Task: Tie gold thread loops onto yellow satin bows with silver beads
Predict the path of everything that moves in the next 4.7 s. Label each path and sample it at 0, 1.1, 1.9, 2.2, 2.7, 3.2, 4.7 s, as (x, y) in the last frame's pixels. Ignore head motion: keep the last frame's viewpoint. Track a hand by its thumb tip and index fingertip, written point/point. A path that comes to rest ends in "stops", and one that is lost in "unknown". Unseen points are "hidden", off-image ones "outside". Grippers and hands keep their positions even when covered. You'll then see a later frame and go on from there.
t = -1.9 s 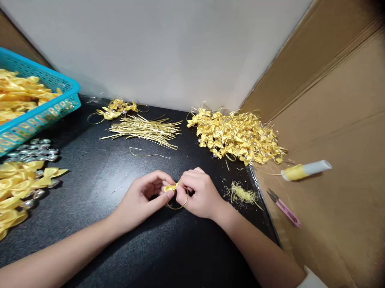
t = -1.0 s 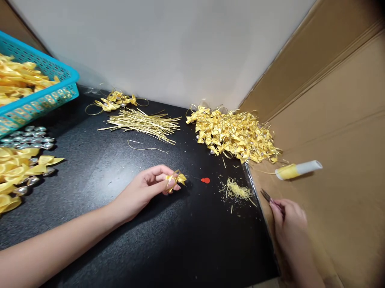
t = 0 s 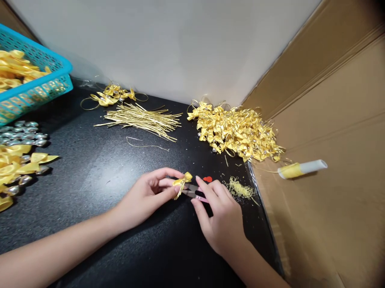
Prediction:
yellow satin bow with silver bead and gold loop: (183, 180) (184, 182) (184, 183) (185, 183) (186, 183) (187, 186) (181, 189)
pink thread snips: (198, 194) (198, 197) (198, 197) (201, 198) (209, 199) (208, 202) (276, 204)
left hand: (186, 186)/(185, 178) (187, 190)/(187, 179) (185, 191)/(188, 179) (185, 190)/(188, 178) (185, 189)/(188, 179) (185, 193)/(189, 181) (174, 194)/(188, 178)
right hand: (197, 197)/(196, 179) (197, 196)/(192, 183) (197, 196)/(192, 188) (199, 198)/(194, 188) (202, 201)/(195, 190) (200, 200)/(191, 192) (186, 192)/(188, 198)

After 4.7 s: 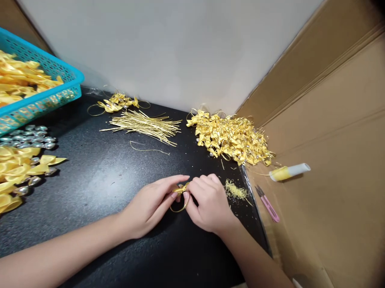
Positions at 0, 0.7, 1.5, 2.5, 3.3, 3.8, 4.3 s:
yellow satin bow with silver bead and gold loop: (182, 190) (183, 190) (213, 177) (211, 185) (213, 169) (212, 171) (211, 172)
left hand: (175, 194)/(188, 179) (178, 189)/(187, 176) (176, 184)/(182, 177) (215, 190)/(212, 181) (216, 172)/(216, 174) (212, 170)/(215, 168) (209, 168)/(211, 170)
right hand: (186, 192)/(188, 199) (190, 186)/(190, 204) (216, 166)/(223, 180) (215, 166)/(220, 176) (215, 167)/(209, 178) (218, 171)/(208, 181) (210, 175)/(211, 185)

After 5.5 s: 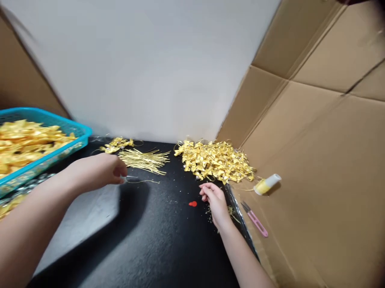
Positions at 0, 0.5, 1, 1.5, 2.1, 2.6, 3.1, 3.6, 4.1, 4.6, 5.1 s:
gold thread strand with needle: (141, 181) (149, 183) (163, 192) (174, 205) (183, 195) (184, 201) (182, 202) (186, 195) (185, 196) (185, 193) (183, 200)
left hand: (121, 181)/(124, 180) (147, 184)/(149, 182) (162, 192)/(159, 196) (175, 206)/(169, 211) (181, 185)/(183, 192) (186, 204)/(184, 211) (183, 205)/(184, 210) (184, 196)/(186, 195) (187, 199)/(184, 206) (183, 193)/(183, 201) (183, 197)/(175, 211)
right hand: (201, 186)/(199, 187) (196, 190)/(194, 192) (184, 201)/(182, 196) (176, 205)/(174, 208) (183, 201)/(181, 204) (186, 199)/(185, 205) (179, 205)/(177, 203) (187, 198)/(184, 203) (186, 199)/(185, 196) (186, 197)/(189, 201) (186, 198)/(188, 202)

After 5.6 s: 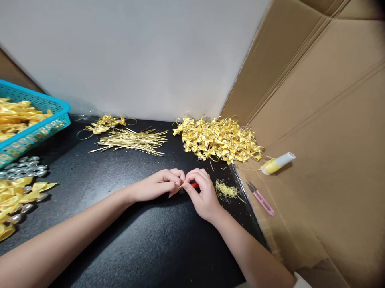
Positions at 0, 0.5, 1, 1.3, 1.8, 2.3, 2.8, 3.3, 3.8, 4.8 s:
left hand: (179, 188)/(167, 198) (171, 194)/(162, 199) (174, 192)/(164, 197) (177, 189)/(165, 196) (183, 183)/(177, 193) (181, 189)/(184, 184) (185, 179)/(182, 184) (180, 182)/(177, 187) (185, 180)/(179, 186) (185, 183)/(178, 190)
right hand: (184, 182)/(185, 188) (181, 184)/(183, 192) (182, 183)/(183, 189) (187, 184)/(188, 187) (188, 181)/(189, 187) (190, 180)/(190, 184) (191, 179)/(191, 183) (189, 181)/(189, 185) (176, 192)/(182, 173) (185, 184)/(180, 186)

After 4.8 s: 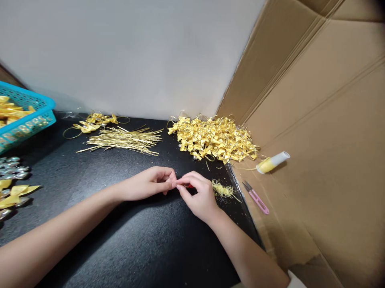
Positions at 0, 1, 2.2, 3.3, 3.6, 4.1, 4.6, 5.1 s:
gold thread strand with needle: (176, 184) (178, 182) (178, 182) (177, 182) (173, 184) (174, 181) (176, 182) (167, 183)
left hand: (180, 184)/(173, 191) (179, 182)/(173, 187) (178, 180)/(177, 179) (173, 179)/(173, 179) stops
right hand: (179, 185)/(174, 187) (182, 184)/(181, 180) (178, 187)/(179, 182) (188, 189)/(184, 187) (181, 194)/(181, 181) (180, 184)/(177, 189) (187, 186)/(184, 191) (185, 186)/(183, 182)

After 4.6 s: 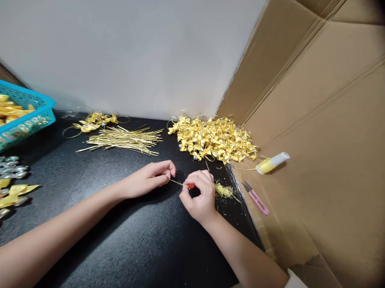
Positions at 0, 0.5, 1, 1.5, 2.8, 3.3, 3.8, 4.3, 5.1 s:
pink thread snips: (256, 198) (256, 198) (256, 198) (256, 198) (262, 193) (243, 199) (245, 200) (250, 200) (258, 200)
gold thread strand with needle: (176, 182) (167, 183) (175, 179) (187, 186) (229, 192) (233, 188) (235, 189) (236, 188) (195, 174)
left hand: (172, 178)/(172, 178) (172, 178)/(172, 178) (169, 174)/(166, 177) (187, 186)/(192, 184) (235, 188)/(220, 197) (240, 184)/(224, 194) (242, 186)/(226, 196) (243, 186)/(227, 195) (200, 170)/(192, 182)
right hand: (187, 186)/(184, 191) (185, 186)/(183, 182) (185, 181)/(183, 192) (188, 185)/(189, 190) (266, 196)/(258, 198) (246, 200)/(237, 207) (243, 201)/(230, 204) unknown

